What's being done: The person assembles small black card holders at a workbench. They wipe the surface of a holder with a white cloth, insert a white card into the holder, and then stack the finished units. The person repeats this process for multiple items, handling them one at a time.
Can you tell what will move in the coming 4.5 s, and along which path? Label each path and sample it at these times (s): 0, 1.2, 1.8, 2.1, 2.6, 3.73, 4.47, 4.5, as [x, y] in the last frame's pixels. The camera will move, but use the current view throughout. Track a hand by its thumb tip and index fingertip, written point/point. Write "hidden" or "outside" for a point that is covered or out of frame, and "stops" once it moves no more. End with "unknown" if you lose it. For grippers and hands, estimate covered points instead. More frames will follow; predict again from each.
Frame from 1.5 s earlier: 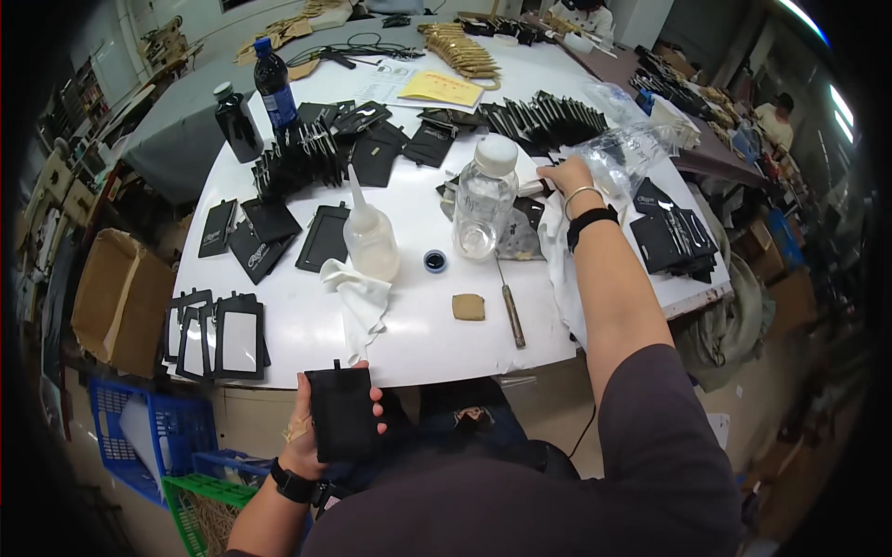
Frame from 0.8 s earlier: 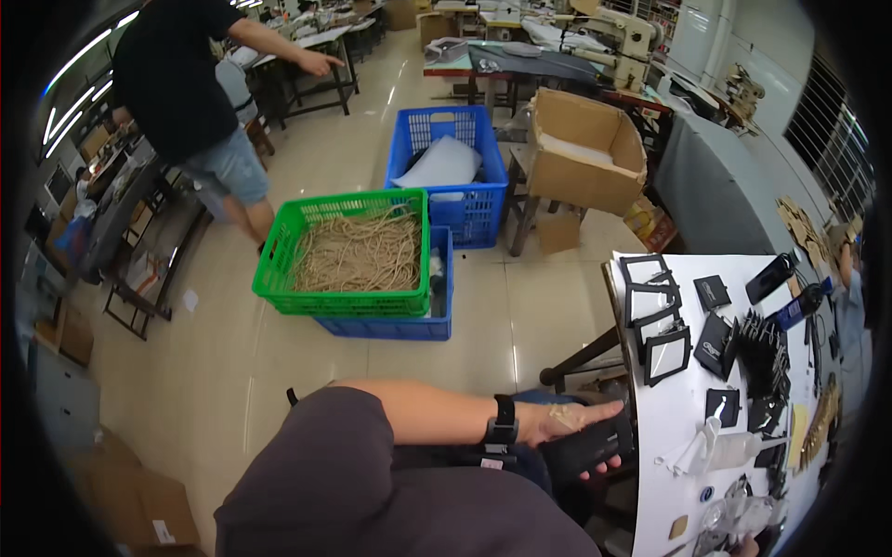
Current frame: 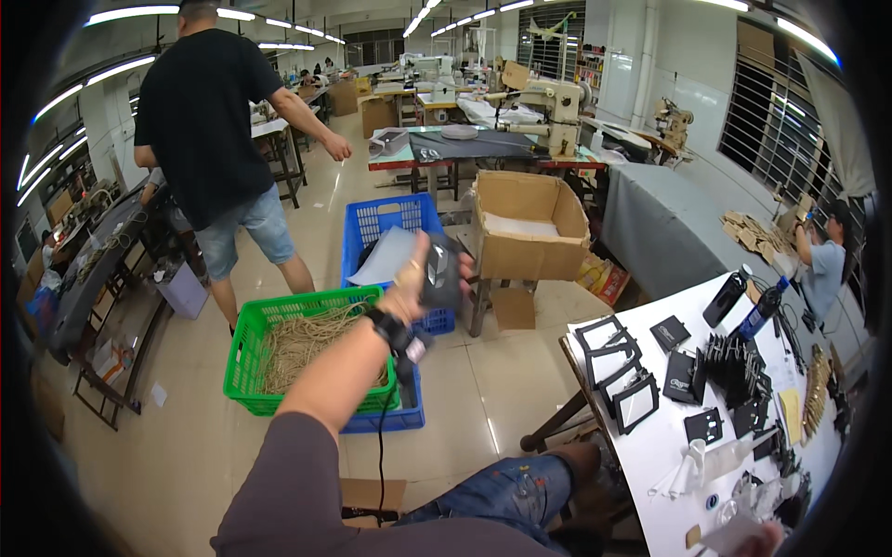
black zip card holder: [442, 273] [512, 506] [522, 516] [530, 511] [538, 507] [549, 520] [574, 521] [571, 521]
white insert card: [728, 536] [564, 496] [533, 516] [535, 511] [537, 511] [547, 523] [573, 524] [571, 524]
left hand: [422, 230]/[465, 261] [543, 465]/[546, 521] [556, 476]/[561, 523] [560, 466]/[571, 512] [562, 454]/[581, 504] [578, 475]/[582, 521] [593, 484]/[596, 517] [592, 485]/[595, 515]
right hand: [743, 550]/[769, 520] [594, 489]/[588, 476] [574, 502]/[578, 499] [580, 495]/[583, 491] [588, 499]/[578, 484] [595, 515]/[585, 508] [612, 523]/[621, 509] [606, 524]/[616, 510]

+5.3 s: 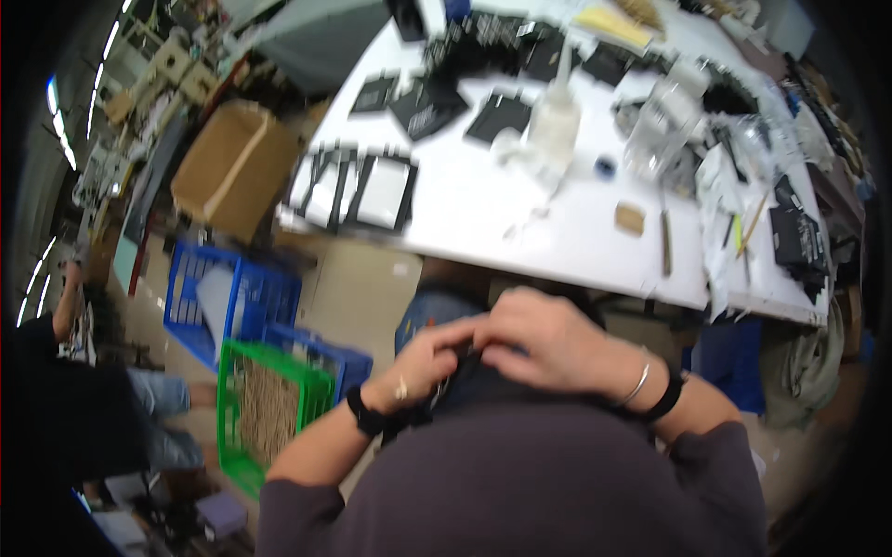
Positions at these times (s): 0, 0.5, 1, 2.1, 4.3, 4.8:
black zip card holder: [463, 365] [463, 334] [423, 311] hidden [429, 339] [414, 356]
left hand: [460, 362]/[492, 326] [452, 291]/[468, 274] [411, 313]/[419, 299] [465, 308]/[466, 314] [416, 335]/[403, 308] [416, 355]/[401, 325]
right hand: [495, 354]/[490, 345] [460, 355]/[469, 281] [442, 352]/[442, 331] [821, 352]/[820, 344] [799, 261]/[788, 234] [431, 371]/[435, 344]

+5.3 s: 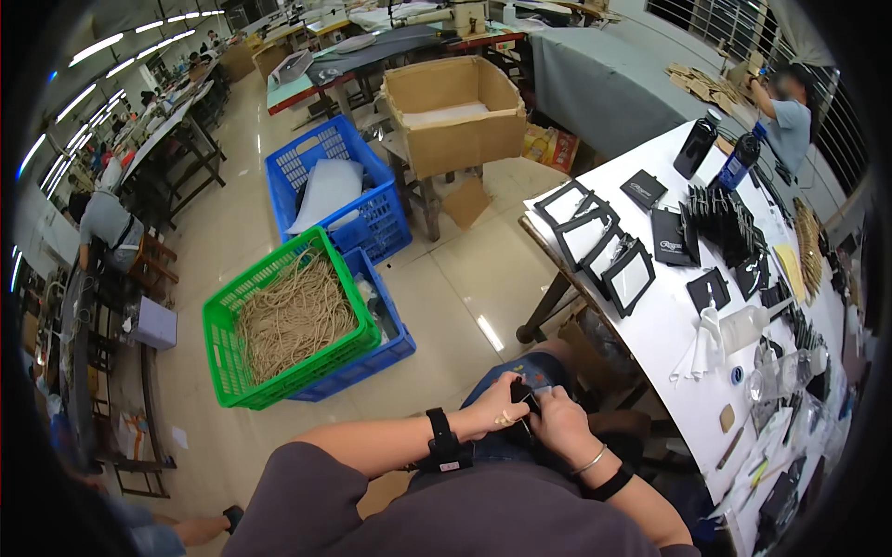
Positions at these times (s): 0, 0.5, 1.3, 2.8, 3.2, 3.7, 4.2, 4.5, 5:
black zip card holder: [524, 398] [513, 398] [555, 386] [579, 399] [597, 397] [593, 386] [605, 402] [609, 407] [607, 410]
translucent white sheet: [538, 400] [538, 413] [568, 414] [605, 422] [622, 415] [606, 420] [613, 428] [617, 429] [625, 434]
left hand: [529, 407]/[519, 383] [528, 412]/[513, 390] [558, 415]/[553, 353] [589, 385]/[590, 380] [601, 385]/[604, 380] [598, 384]/[604, 372] [612, 403]/[621, 385] [608, 407]/[616, 390] [615, 403]/[626, 386]
right hand: [528, 417]/[538, 401] [539, 421]/[530, 400] [561, 403]/[584, 366] [608, 408]/[593, 393] [622, 415]/[621, 407] [629, 423]/[615, 406] [617, 442]/[620, 406] [617, 440]/[624, 433] [625, 446]/[621, 423]

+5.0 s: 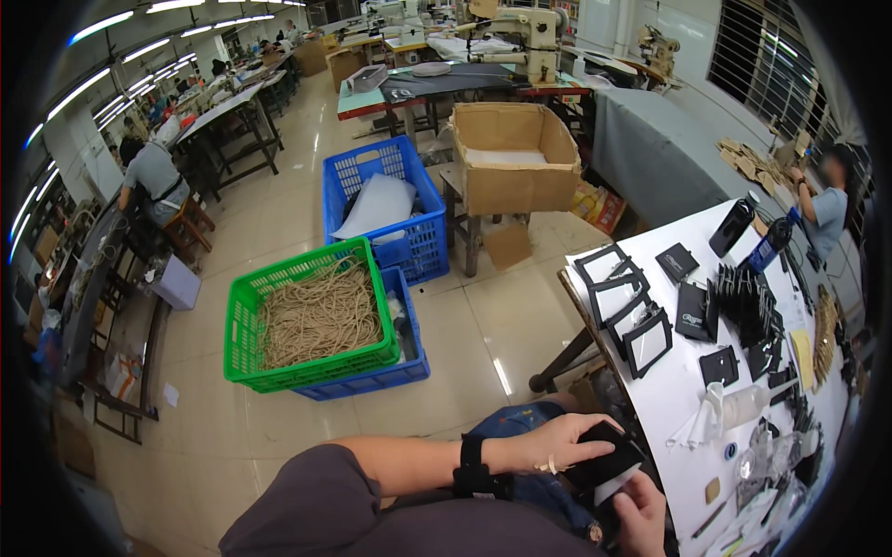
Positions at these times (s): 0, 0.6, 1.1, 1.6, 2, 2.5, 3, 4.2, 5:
black zip card holder: [604, 460] [605, 455] [610, 456] [602, 451] [603, 466] [602, 443] [599, 447] [590, 448] [574, 467]
translucent white sheet: [615, 486] [625, 475] [646, 477] [630, 471] [625, 477] [634, 460] hidden hidden hidden
left hand: [613, 454]/[626, 441] [607, 437]/[617, 432] [610, 439]/[624, 429] [607, 430]/[616, 420] [611, 442]/[616, 438] [606, 420]/[616, 407] [607, 438]/[613, 418] [594, 416]/[609, 423] [580, 428]/[598, 439]
right hand: [613, 496]/[613, 475] [602, 488]/[606, 481] [634, 491]/[636, 478] [616, 492]/[613, 475] [598, 491]/[600, 478] [641, 472]/[625, 444] [622, 455]/[591, 461] [605, 460]/[599, 471] [572, 499]/[613, 467]

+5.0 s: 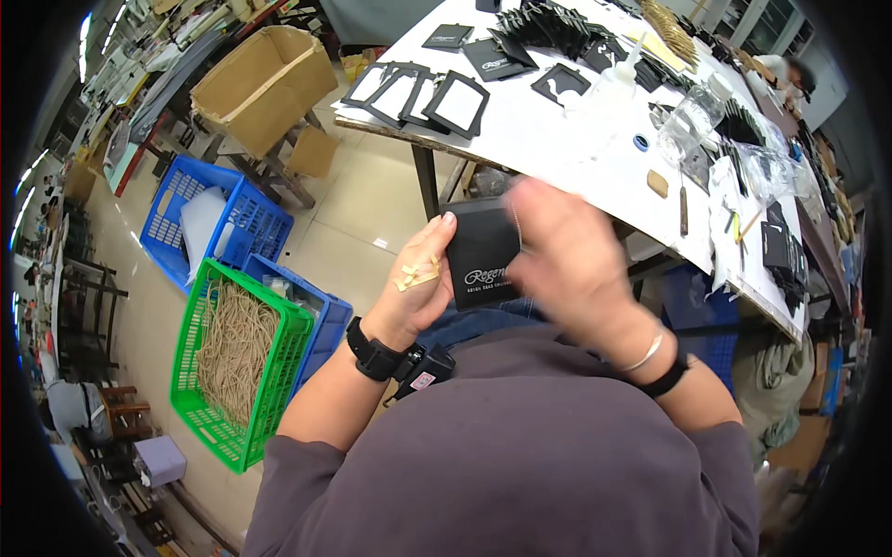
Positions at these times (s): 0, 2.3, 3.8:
black zip card holder: [482, 253] [473, 114] [483, 112]
stack of black card holders with white cards: [415, 97] [416, 93] [450, 86]
left hand: [447, 215]/[478, 211] [396, 92]/[372, 68] [457, 139]/[380, 79]
right hand: [512, 284]/[511, 220] [488, 145]/[490, 133] [503, 39]/[489, 44]

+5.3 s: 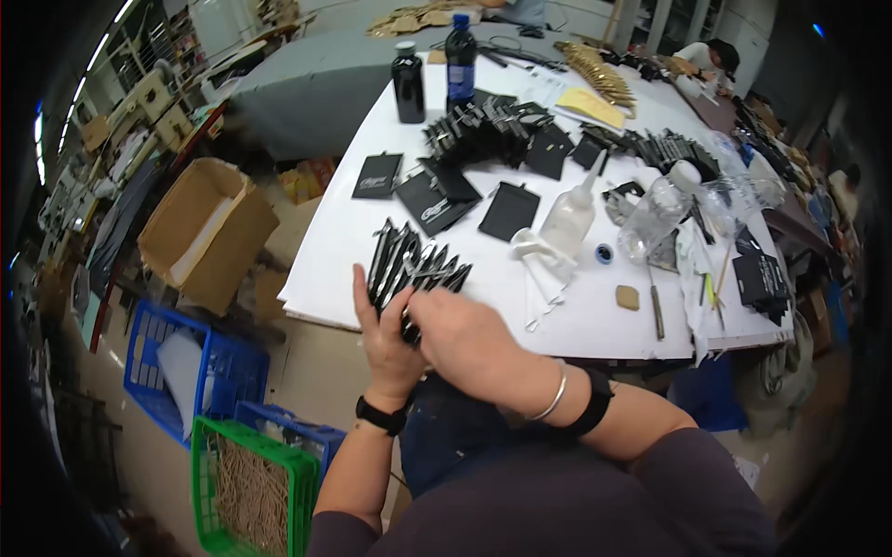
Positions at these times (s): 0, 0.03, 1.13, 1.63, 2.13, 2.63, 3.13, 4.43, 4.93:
black zip card holder: [443, 290] [442, 287] [424, 297] [432, 300] [434, 297] [436, 293] [414, 297] [482, 283] [482, 286]
stack of black card holders with white cards: [406, 270] [405, 268] [399, 268] [404, 271] [404, 269] [403, 268] [382, 278] stops
left hand: [435, 315]/[410, 286] [434, 317]/[407, 288] [422, 317]/[413, 293] [426, 324]/[411, 297] [423, 322]/[405, 300] [431, 326]/[404, 297] [430, 331]/[394, 299] [464, 323]/[469, 291] [468, 322]/[483, 289]
right hand: [426, 328]/[422, 320] [424, 330]/[420, 322] [433, 299]/[432, 296] [430, 319]/[428, 308] [436, 334]/[432, 323] [433, 313]/[434, 304] [423, 294]/[424, 287] [495, 275]/[498, 272] [503, 276]/[498, 270]

